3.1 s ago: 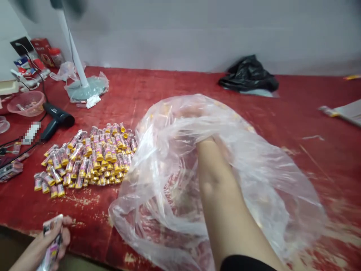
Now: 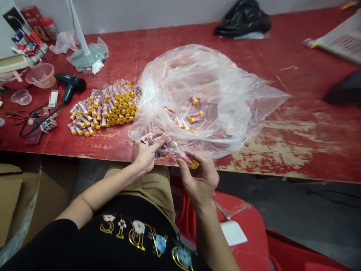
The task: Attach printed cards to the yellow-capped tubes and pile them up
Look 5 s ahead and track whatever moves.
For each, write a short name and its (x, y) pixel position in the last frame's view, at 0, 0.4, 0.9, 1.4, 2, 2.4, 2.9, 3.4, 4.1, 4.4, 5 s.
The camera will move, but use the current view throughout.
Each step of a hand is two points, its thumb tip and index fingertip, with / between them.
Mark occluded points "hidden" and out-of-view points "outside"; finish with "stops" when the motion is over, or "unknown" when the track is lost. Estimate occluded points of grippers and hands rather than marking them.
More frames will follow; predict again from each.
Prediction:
stack of printed cards: (153, 142) (158, 149) (153, 140) (154, 144) (152, 148) (141, 146) (98, 135) (126, 143) (131, 147) (132, 146) (135, 146)
yellow-capped tube: (187, 159) (185, 165) (171, 152) (169, 146) (168, 146) (152, 145) (104, 134) stops
yellow-capped tube: hidden hidden hidden (185, 123) (185, 123) (185, 123) (185, 123) (189, 124) (161, 146) (161, 148) (165, 148)
left hand: (172, 135)/(162, 134) (182, 151)/(168, 147) (173, 140)/(165, 142) (170, 142)/(164, 145) (170, 147)/(162, 135) (155, 141)/(150, 140) (105, 134)/(98, 132) (134, 135)/(134, 135) (142, 135)/(138, 145) (143, 135)/(140, 142) (147, 135)/(143, 143)
right hand: (179, 160)/(184, 154) (184, 173)/(187, 155) (173, 160)/(174, 148) (171, 152)/(173, 144) (171, 152)/(176, 148) (163, 151)/(166, 148) unknown

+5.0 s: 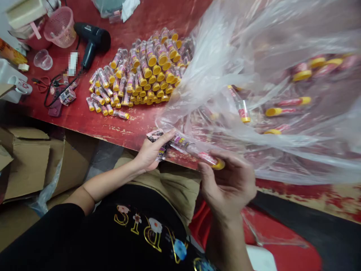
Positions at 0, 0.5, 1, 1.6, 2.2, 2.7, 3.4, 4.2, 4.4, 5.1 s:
stack of printed cards: (158, 139) (162, 136) (158, 136) (159, 140) (160, 141) (161, 142) (162, 146) (166, 147) (168, 148) (168, 150)
yellow-capped tube: (209, 159) (214, 171) (201, 163) (211, 164) (207, 165) (207, 166) (191, 169) (203, 165) (190, 158) (186, 153)
left hand: (181, 129)/(171, 136) (186, 133)/(175, 138) (177, 128)/(168, 139) (179, 131)/(168, 139) (182, 134)/(171, 140) (184, 134)/(172, 140) (184, 142)/(173, 149) (193, 149)/(182, 148) (197, 155)/(185, 146) (197, 160)/(188, 138)
right hand: (198, 164)/(215, 156) (226, 164)/(216, 160) (208, 155)/(199, 159) (220, 162)/(213, 160) (210, 165)/(210, 163) (213, 169)/(212, 166) (198, 154)/(188, 163) (202, 172)/(214, 159) (193, 175)/(205, 157) (191, 164)/(199, 156)

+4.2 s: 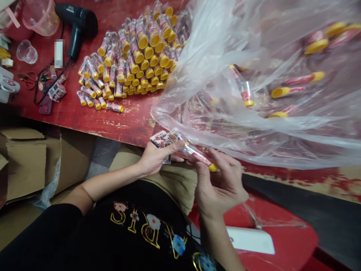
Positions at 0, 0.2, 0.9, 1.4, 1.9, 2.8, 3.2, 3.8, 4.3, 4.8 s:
stack of printed cards: (161, 141) (164, 142) (164, 144) (113, 129) (110, 117) (147, 133) (163, 126) (152, 122) (154, 120) (156, 124)
yellow-capped tube: (200, 157) (186, 151) (183, 146) (138, 116) (126, 110) (119, 107) stops
yellow-capped tube: (247, 94) (247, 94) (247, 94) (247, 94) (247, 94) (248, 96) (202, 133) (196, 129) (196, 141) (194, 145)
left hand: (190, 141)/(179, 140) (193, 147)/(182, 138) (193, 152)/(185, 129) (124, 122)/(119, 120) (118, 112)/(110, 108) (158, 123)/(159, 117) (173, 108)/(176, 112) (169, 113)/(162, 117) (170, 103)/(162, 117) (186, 119)/(172, 117)
right hand: (200, 165)/(213, 150) (191, 168)/(203, 149) (189, 156)/(196, 147) (146, 118)/(145, 113) (129, 116)/(128, 106) (246, 83)/(259, 88) (208, 117)/(201, 116) (174, 119)/(180, 115) (196, 133)/(200, 114) (190, 146)/(195, 133)

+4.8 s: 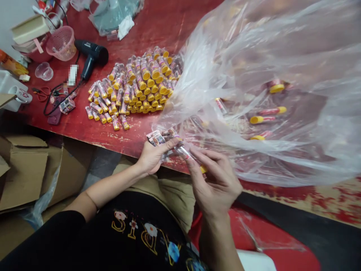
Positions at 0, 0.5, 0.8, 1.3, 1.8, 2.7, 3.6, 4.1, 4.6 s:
stack of printed cards: (158, 139) (161, 142) (160, 142) (163, 144) (161, 147) (100, 115) (155, 138) (157, 138) (162, 147)
yellow-capped tube: (192, 160) (201, 161) (193, 151) (188, 153) (184, 153) (114, 124) stops
yellow-capped tube: (262, 136) (262, 136) (262, 136) (262, 136) (262, 136) (264, 134) (189, 147) (205, 137) (207, 156)
left hand: (184, 137)/(172, 134) (190, 147)/(175, 139) (181, 140)/(172, 139) (188, 145)/(181, 135) (184, 150)/(176, 131) (114, 109)/(112, 110) (175, 132)/(167, 135) (175, 126)/(165, 133) (178, 126)/(171, 137)
right hand: (188, 161)/(192, 149) (193, 160)/(207, 154) (194, 163)/(207, 146) (191, 163)/(198, 149) (190, 161)/(196, 156) (246, 132)/(246, 124) (173, 141)/(176, 142) (187, 134)/(186, 140) (189, 154)/(206, 148)

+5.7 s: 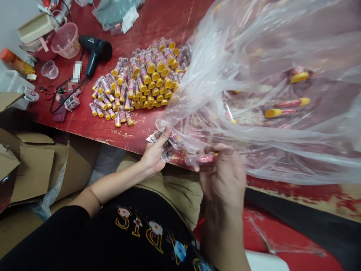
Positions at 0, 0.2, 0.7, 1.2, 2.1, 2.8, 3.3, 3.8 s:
stack of printed cards: (161, 143) (164, 145) (162, 140) (163, 141) (130, 143) (160, 140) (157, 137) (163, 141)
yellow-capped tube: (201, 159) (200, 153) (193, 153) (184, 149) (138, 116) stops
yellow-capped tube: (279, 112) (279, 112) (279, 112) (279, 112) (279, 112) (192, 138) (190, 141) (215, 145)
left hand: (175, 125)/(171, 132) (180, 128)/(171, 137) (186, 136)/(176, 135) (190, 149)/(182, 132) (138, 133)/(137, 136) (172, 127)/(170, 127) (170, 120)/(167, 127) (176, 127)/(176, 131)
right hand: (222, 146)/(210, 150) (220, 149)/(219, 153) (194, 160)/(194, 147) (191, 159)/(196, 149) (213, 107)/(207, 100) (174, 136)/(179, 136) (196, 128)/(183, 131) (205, 146)/(221, 138)

